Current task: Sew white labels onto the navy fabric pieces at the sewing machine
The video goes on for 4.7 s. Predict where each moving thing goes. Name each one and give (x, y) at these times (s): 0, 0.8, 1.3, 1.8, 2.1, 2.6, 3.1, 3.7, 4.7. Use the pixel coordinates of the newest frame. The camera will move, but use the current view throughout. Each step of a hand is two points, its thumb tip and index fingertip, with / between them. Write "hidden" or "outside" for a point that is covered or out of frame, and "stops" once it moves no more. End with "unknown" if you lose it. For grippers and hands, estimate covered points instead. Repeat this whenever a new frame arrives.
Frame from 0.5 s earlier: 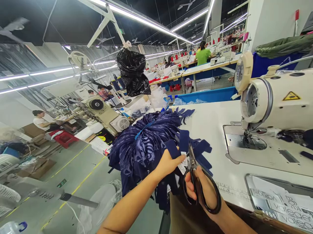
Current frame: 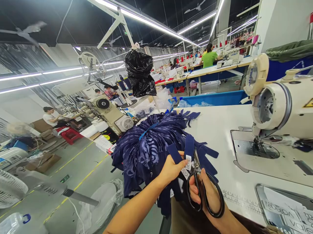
black-handled scissors: (198, 172) (202, 176) (224, 160) (207, 176) (211, 178) (210, 178) (216, 181) (212, 187) (209, 188)
left hand: (192, 161)/(190, 157) (183, 159)/(182, 157) (179, 156)/(182, 157) (183, 161)/(185, 160) (184, 187)/(189, 155) (196, 169)/(197, 173) (194, 169)/(197, 171) (195, 169)/(197, 171) (194, 172)/(196, 173)
right hand: (204, 167)/(190, 183) (207, 175)/(192, 189) (206, 164)/(203, 165) (195, 180)/(198, 183) (199, 182)/(201, 183) (201, 180)/(204, 183) (203, 178)/(202, 173) (204, 180)/(200, 174) (205, 187)/(197, 176)

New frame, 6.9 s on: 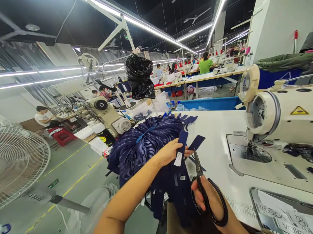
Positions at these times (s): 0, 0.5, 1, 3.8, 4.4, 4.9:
black-handled scissors: (200, 175) (194, 178) (192, 173) (250, 216) (220, 202) (199, 193)
left hand: (184, 146)/(185, 143) (179, 145)/(181, 142) (181, 146)/(184, 144) (191, 177)/(194, 176) (191, 180)/(192, 184) (188, 161)/(186, 161)
right hand: (201, 175)/(191, 190) (198, 172)/(185, 189) (196, 167)/(183, 185) (246, 224)/(227, 208) unknown

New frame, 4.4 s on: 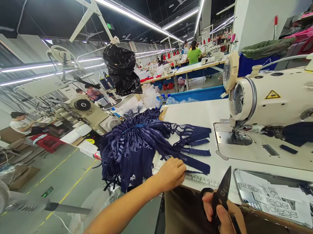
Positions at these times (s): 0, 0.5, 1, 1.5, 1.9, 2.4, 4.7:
black-handled scissors: (206, 189) (188, 183) (189, 185) (189, 172) (207, 180) (202, 180) (190, 184)
left hand: (181, 172)/(182, 175) (176, 155)/(174, 155) (168, 152)/(166, 153) (165, 150)/(162, 153) (179, 165)/(177, 161) (186, 148)/(189, 149) (182, 151)/(188, 152)

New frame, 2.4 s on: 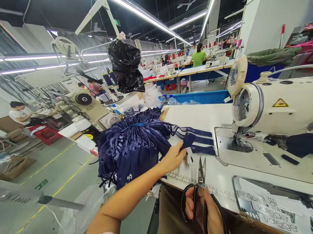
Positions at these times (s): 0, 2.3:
black-handled scissors: (201, 185) (188, 188)
right hand: (205, 188)/(188, 197) (191, 190)/(177, 203)

